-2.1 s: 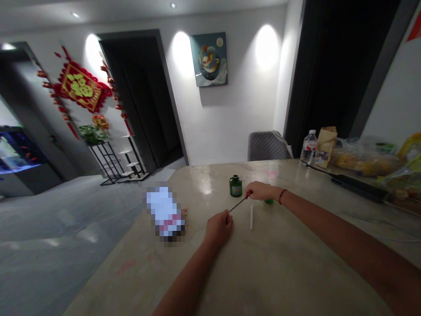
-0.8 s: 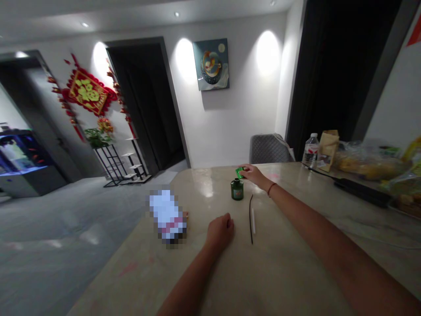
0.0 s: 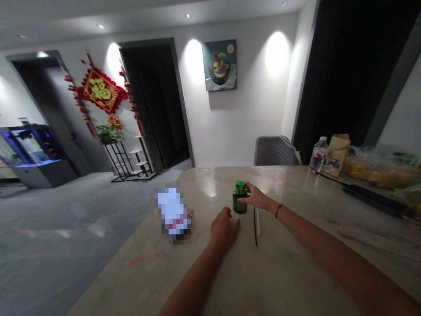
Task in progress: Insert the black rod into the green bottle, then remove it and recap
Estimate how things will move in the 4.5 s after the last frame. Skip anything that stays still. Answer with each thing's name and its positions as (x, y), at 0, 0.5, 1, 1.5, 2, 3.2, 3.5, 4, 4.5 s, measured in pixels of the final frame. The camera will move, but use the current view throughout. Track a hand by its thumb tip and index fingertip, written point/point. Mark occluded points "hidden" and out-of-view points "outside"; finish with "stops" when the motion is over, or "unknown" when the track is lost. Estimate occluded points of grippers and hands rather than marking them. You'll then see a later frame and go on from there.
dark green glass bottle: (239, 203) (237, 215) stops
shiny green bottle cap: (240, 188) (238, 198) (283, 276) (283, 276) hidden (236, 198) stops
right hand: (239, 201)/(238, 187) (252, 201)/(243, 195) (246, 210)/(246, 200) (260, 214)/(259, 214) outside (244, 197)/(239, 184) (243, 186)/(243, 179) (240, 189)/(240, 184) (240, 202)/(234, 187)

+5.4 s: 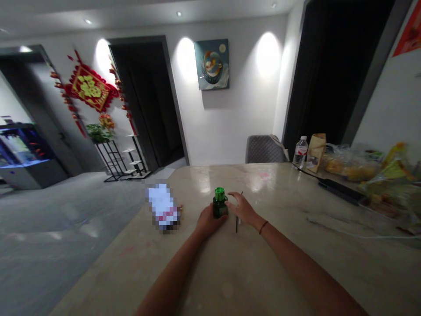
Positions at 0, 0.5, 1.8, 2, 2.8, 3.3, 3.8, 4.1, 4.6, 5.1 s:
dark green glass bottle: (220, 207) (221, 206) (227, 199) (227, 199) (227, 199) (227, 199) (226, 200) (226, 200) (222, 208) (216, 212)
shiny green bottle cap: (220, 193) (220, 192) (226, 186) (226, 186) (226, 186) (226, 186) (226, 186) (227, 186) (224, 191) (216, 200)
short white stick: (240, 220) (240, 220) (241, 204) (241, 204) (238, 200) stops
left hand: (225, 216)/(220, 206) (226, 216)/(221, 207) (223, 208)/(220, 207) (216, 208)/(217, 213) (213, 204)/(213, 229) (222, 211)/(223, 215) (216, 209)/(218, 207) (215, 208)/(218, 208) (219, 208)/(213, 201) (225, 214)/(211, 200)
right hand: (228, 202)/(227, 194) (238, 212)/(237, 207) (241, 199)/(239, 199) (244, 200)/(244, 202) (244, 204)/(251, 227) (229, 224)/(228, 216) (222, 188)/(230, 173) (219, 187)/(225, 177) (216, 190)/(220, 190) (207, 203)/(216, 200)

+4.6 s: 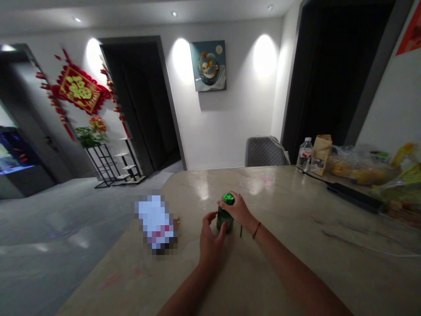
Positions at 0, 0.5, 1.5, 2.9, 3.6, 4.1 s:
dark green glass bottle: (225, 221) (219, 227) (225, 209) (221, 232) stops
shiny green bottle cap: (228, 201) (219, 212) (230, 199) (232, 211) stops
left hand: (223, 224)/(215, 215) (230, 230)/(213, 213) (239, 211)/(225, 204) (237, 230)/(230, 216) stops
right hand: (218, 202)/(223, 201) (208, 218)/(219, 213) (229, 205)/(225, 197) (229, 209)/(231, 208) (229, 208)/(230, 201) (231, 207)/(231, 195)

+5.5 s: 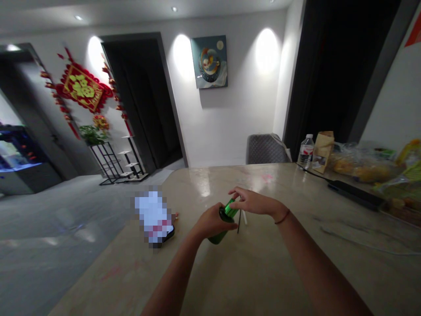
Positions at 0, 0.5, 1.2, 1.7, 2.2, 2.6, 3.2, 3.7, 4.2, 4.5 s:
dark green glass bottle: (220, 227) (220, 226) (222, 218) (223, 215) (222, 215) (223, 211) stops
shiny green bottle cap: (231, 208) (231, 208) (230, 198) stops
left hand: (237, 227)/(226, 214) (237, 226)/(225, 211) (239, 216)/(226, 198) (236, 213)/(224, 201) (235, 210)/(225, 192) (237, 214)/(223, 197) (235, 211)/(226, 194) (235, 210)/(225, 197) (233, 213)/(225, 198) (232, 214)/(224, 199)
right hand: (230, 206)/(228, 198) (230, 207)/(229, 201) (230, 199)/(227, 192) (231, 199)/(228, 190) (228, 191)/(229, 189) (228, 192)/(227, 188) (230, 195)/(226, 187) (232, 196)/(226, 188) (228, 194)/(229, 189) (232, 198)/(230, 189)

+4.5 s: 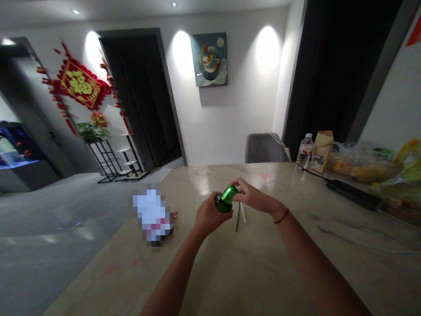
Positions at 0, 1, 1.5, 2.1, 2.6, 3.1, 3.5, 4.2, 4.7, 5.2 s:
shiny green bottle cap: (229, 195) (236, 190) (257, 196) (267, 204) stops
short white stick: (243, 213) (243, 213) (243, 213) (243, 213) (243, 213) (243, 213) (243, 213) (243, 213) (238, 209) (233, 200)
left hand: (231, 213)/(223, 198) (232, 213)/(223, 199) (231, 213)/(223, 199) (231, 213)/(222, 199) (231, 207)/(220, 197) (225, 199)/(214, 190) (226, 206)/(216, 195) (228, 211)/(219, 199) stops
right hand: (231, 197)/(229, 188) (236, 193)/(235, 182) (259, 202)/(257, 194) (267, 209)/(267, 202) (241, 206)/(239, 193) (220, 214)/(218, 201) (223, 217)/(224, 201) (236, 216)/(232, 206) (246, 222)/(245, 217) (245, 194)/(246, 195)

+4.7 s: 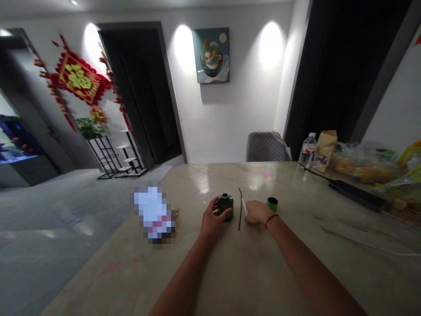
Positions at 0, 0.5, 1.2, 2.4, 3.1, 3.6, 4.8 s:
thin black rod: (241, 209) (241, 209) (241, 209) (241, 209) (240, 211) (241, 200) (233, 180)
short white stick: (245, 208) (240, 198) (237, 183) hidden hidden hidden hidden
right hand: (248, 220)/(247, 215) (248, 192)/(249, 194) (244, 181)/(245, 182) (228, 193)/(228, 194) (239, 210)/(241, 210) (241, 203)/(237, 199) (228, 190)/(228, 190)

